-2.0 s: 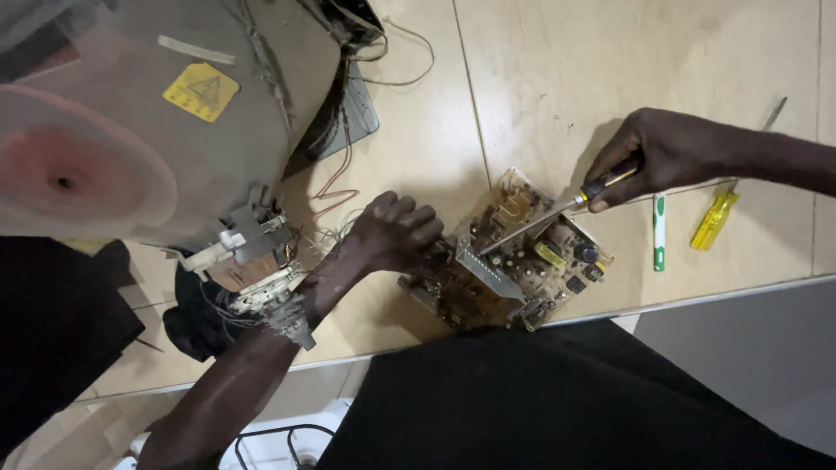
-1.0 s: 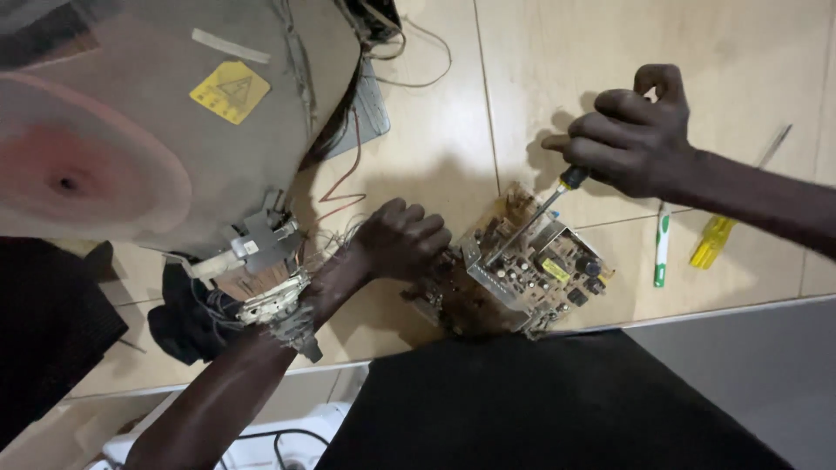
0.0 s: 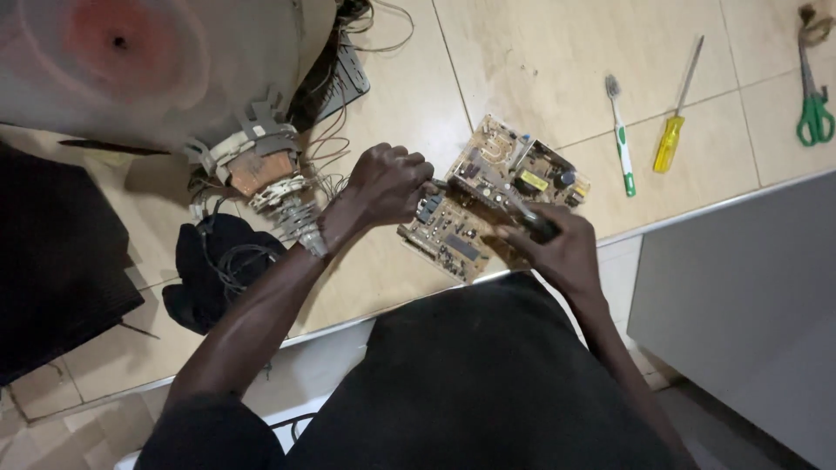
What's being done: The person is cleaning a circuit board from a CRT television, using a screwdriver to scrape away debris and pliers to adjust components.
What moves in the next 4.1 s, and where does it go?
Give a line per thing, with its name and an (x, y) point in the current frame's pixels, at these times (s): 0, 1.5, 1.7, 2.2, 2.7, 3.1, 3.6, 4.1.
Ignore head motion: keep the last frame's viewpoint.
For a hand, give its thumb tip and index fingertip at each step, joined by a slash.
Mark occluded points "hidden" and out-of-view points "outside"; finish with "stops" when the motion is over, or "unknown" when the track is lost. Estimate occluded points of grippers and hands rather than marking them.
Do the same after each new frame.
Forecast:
brown circuit board: (494, 198) (481, 201) (474, 206) (475, 204) (473, 203) stops
long screwdriver with black and yellow handle: (516, 209) (476, 177) (470, 180) (463, 178) (459, 177) (465, 171) stops
black needle-nose pliers: hidden (410, 179) (429, 204) (438, 189) (450, 189) (450, 189) (452, 186) (453, 182)
left hand: (426, 189)/(423, 184) (416, 205)/(419, 208) (435, 234)/(436, 214) (442, 228)/(436, 170) (458, 193)/(456, 165) (460, 200)/(462, 181) (457, 202)/(464, 170) (457, 191)/(461, 158)
right hand: (499, 236)/(516, 211) (497, 208)/(507, 214) (480, 209)/(491, 214) (476, 219)/(488, 219) (478, 221)/(487, 219) (471, 216)/(484, 221) stops

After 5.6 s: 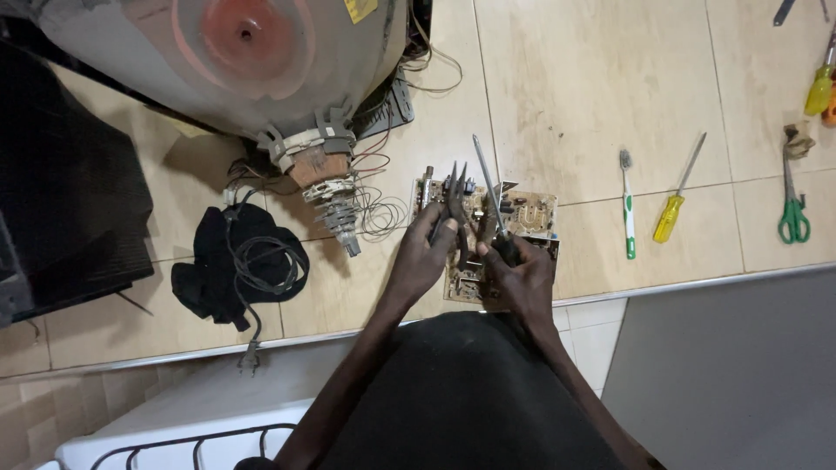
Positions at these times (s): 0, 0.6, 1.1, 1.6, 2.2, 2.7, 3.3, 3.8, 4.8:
long screwdriver with black and yellow handle: (494, 204) (494, 203) (495, 203) (494, 204) (496, 203) (497, 201) (500, 200) (506, 200) (603, 238)
black needle-nose pliers: (456, 209) (464, 221) (465, 232) (465, 234) (458, 232) (472, 232) stops
left hand: (452, 220)/(460, 218) (449, 252)/(472, 210) (460, 257)/(469, 234) (464, 255)/(470, 236) (456, 252)/(464, 236) (464, 255)/(469, 246) (459, 259)/(469, 230) (472, 262)/(483, 231) (475, 255)/(482, 211)
right hand: (477, 246)/(490, 264) (477, 246)/(488, 268) (474, 244)/(486, 265) (474, 248)/(491, 268) (473, 249)/(490, 264) (475, 243)/(486, 263) (478, 242)/(487, 261) (486, 242)/(493, 263) (622, 260)/(601, 267)

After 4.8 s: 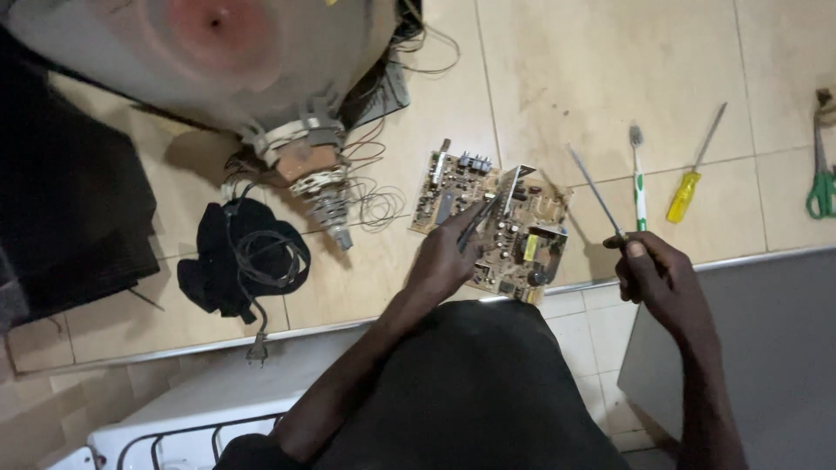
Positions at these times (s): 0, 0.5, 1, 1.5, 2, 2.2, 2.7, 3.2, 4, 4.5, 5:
brown circuit board: (494, 222) (518, 222) (517, 217) (518, 217) (520, 216) (516, 212) (507, 212) (509, 209) (500, 209) (508, 214) (508, 214)
long screwdriver with black and yellow handle: (611, 222) (607, 237) (599, 229) (594, 226) (604, 226) (604, 221) (590, 212) (609, 210) (591, 212) (615, 197) (640, 194)
black needle-nose pliers: (475, 225) (495, 221) (493, 218) (492, 217) (492, 215) (490, 212) (478, 210) (479, 209) (471, 210) (441, 200) (587, 215)
left hand: (476, 243)/(483, 198) (508, 250)/(504, 201) (510, 244)/(503, 198) (513, 243)/(505, 195) (502, 246)/(498, 200) (497, 242)/(497, 201) (471, 230)/(487, 198) (476, 238)/(490, 187) (465, 236)/(484, 194) (449, 220)/(444, 173) (568, 242)/(577, 187)
right hand: (631, 244)/(609, 252) (608, 253)/(595, 239) (601, 245)/(587, 234) (596, 247)/(587, 231) (609, 243)/(589, 231) (604, 243)/(588, 229) (602, 248)/(590, 233) (621, 222)/(589, 242) (603, 240)/(601, 237) (596, 234)/(617, 216) (543, 258)/(533, 247)

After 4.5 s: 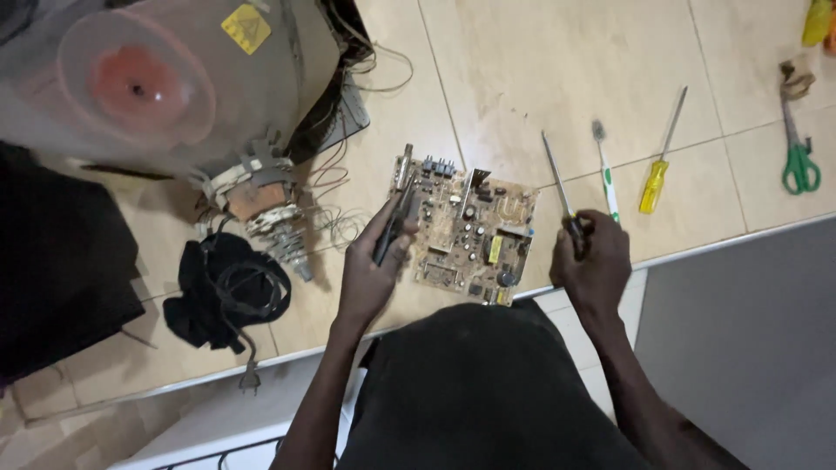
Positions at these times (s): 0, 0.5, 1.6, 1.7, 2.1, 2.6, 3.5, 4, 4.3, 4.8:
brown circuit board: (465, 228) (465, 228) (465, 228) (465, 228) (458, 228) (457, 231) (464, 230) (463, 223) (459, 215) (456, 205)
long screwdriver with black and yellow handle: (564, 200) (544, 213) stops
black needle-nose pliers: (393, 222) (510, 226) (683, 170) (682, 171) (674, 176) stops
left hand: (406, 239)/(397, 193) (497, 260)/(513, 199) (419, 281)/(409, 251) (426, 277)/(418, 252) (423, 272)/(434, 258) (429, 262)/(433, 253) (439, 236)/(445, 230) (436, 233)/(443, 225) (452, 238)/(452, 233) (463, 248)/(463, 242)
right hand: (562, 233)/(580, 213) (493, 270)/(486, 259) (696, 189)/(701, 176) (697, 195)/(700, 175) (706, 202)/(711, 184) (513, 286)/(514, 226) (551, 240)/(540, 187) (552, 242)/(550, 190) (552, 251)/(555, 191) (552, 252)/(553, 193)

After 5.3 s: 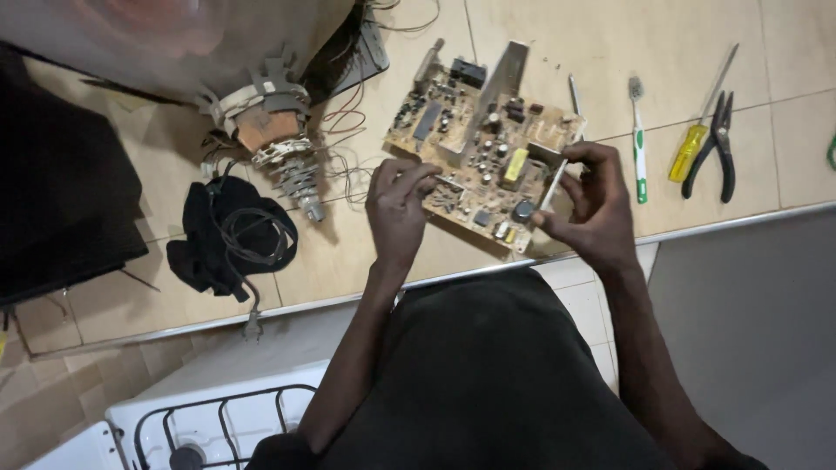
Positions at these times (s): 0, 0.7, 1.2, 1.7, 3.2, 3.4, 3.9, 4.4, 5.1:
brown circuit board: (482, 150) (460, 150) (456, 150) (454, 151) (454, 146) (455, 149) stops
left hand: (434, 179)/(440, 172) (432, 192)/(433, 183) (429, 193)/(429, 181) (450, 184)/(455, 159) (429, 199)/(434, 188) (433, 199)/(436, 189) (448, 187)/(446, 176) (444, 191)/(443, 179) (445, 204)/(444, 194)
right hand: (526, 218)/(570, 154) (517, 202)/(541, 147) (516, 200)/(537, 140) (486, 185)/(494, 148) (456, 206)/(461, 195) (468, 206)/(470, 194) (478, 188)/(484, 178) (476, 195)/(479, 181) (481, 211)/(477, 198)

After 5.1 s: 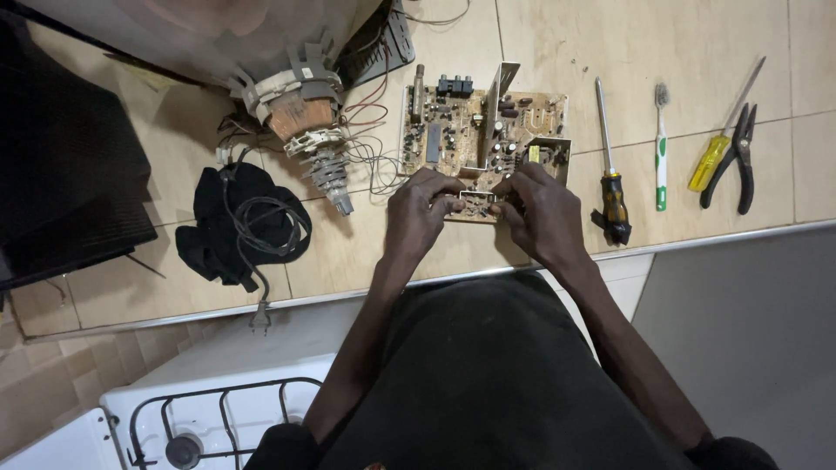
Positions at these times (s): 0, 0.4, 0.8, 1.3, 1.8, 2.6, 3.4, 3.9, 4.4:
brown circuit board: (485, 148) (483, 147) (488, 146) (501, 129) (510, 126) (507, 127) (505, 125) (498, 120) (482, 114)
long screwdriver with black and yellow handle: (609, 163) (609, 163) (608, 162) (606, 227) (543, 258) (535, 261) (527, 259) (525, 248) (523, 249)
left hand: (465, 200)/(465, 190) (463, 204)/(465, 190) (476, 199)/(476, 189) (507, 192)/(513, 172) (506, 180)/(516, 168) (507, 181)/(515, 170) (502, 179)/(515, 171) (497, 179)/(513, 169) (491, 170)/(503, 156)
right hand: (502, 209)/(499, 196) (491, 212)/(493, 197) (603, 200)/(634, 178) (621, 253)/(609, 247) (557, 270)/(541, 278) (550, 271)/(529, 284) (527, 274)/(532, 283) (517, 268)/(536, 274) (541, 273)/(532, 267)

